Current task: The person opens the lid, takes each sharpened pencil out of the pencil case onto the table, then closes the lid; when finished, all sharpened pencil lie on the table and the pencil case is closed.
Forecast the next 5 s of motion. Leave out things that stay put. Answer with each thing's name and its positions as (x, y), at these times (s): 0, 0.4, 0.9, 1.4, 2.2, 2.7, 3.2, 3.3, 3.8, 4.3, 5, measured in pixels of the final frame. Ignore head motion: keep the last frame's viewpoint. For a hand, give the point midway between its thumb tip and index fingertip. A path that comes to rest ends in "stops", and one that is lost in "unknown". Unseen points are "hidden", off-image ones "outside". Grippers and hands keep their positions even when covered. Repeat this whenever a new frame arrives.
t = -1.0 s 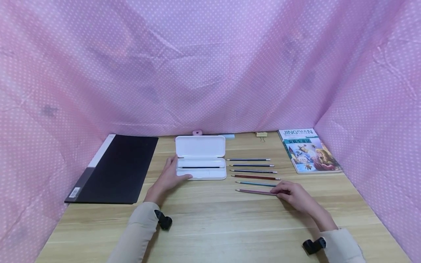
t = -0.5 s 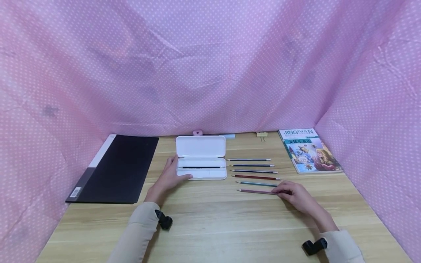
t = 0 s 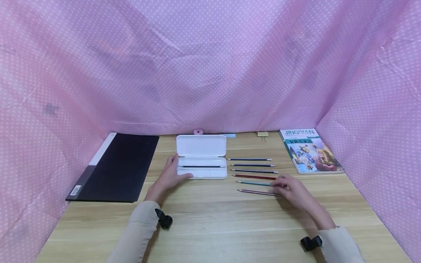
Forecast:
dark pencil with white eraser: (202, 167) (202, 167) (202, 167) (203, 166) (216, 163) (240, 176) (264, 199) (266, 201) (269, 203) stops
right hand: (272, 189) (238, 171) (207, 166) (208, 166) (224, 165) (249, 180) (273, 201) (275, 203) (279, 205) (279, 206) (258, 185)

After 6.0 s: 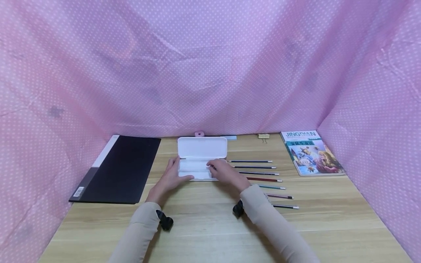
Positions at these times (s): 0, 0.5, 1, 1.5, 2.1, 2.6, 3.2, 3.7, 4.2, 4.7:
pink pencil with white eraser: hidden (203, 169) (204, 168) (211, 165) (249, 174) (270, 202) (275, 215) stops
right hand: (206, 168) (208, 168) (208, 169) (219, 166) (258, 179) (281, 206) (285, 217) stops

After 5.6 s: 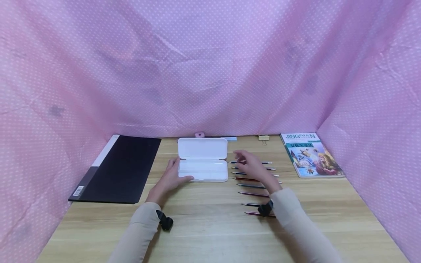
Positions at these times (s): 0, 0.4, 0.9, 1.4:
right hand: (233, 158) (226, 144) (221, 157) (221, 167)

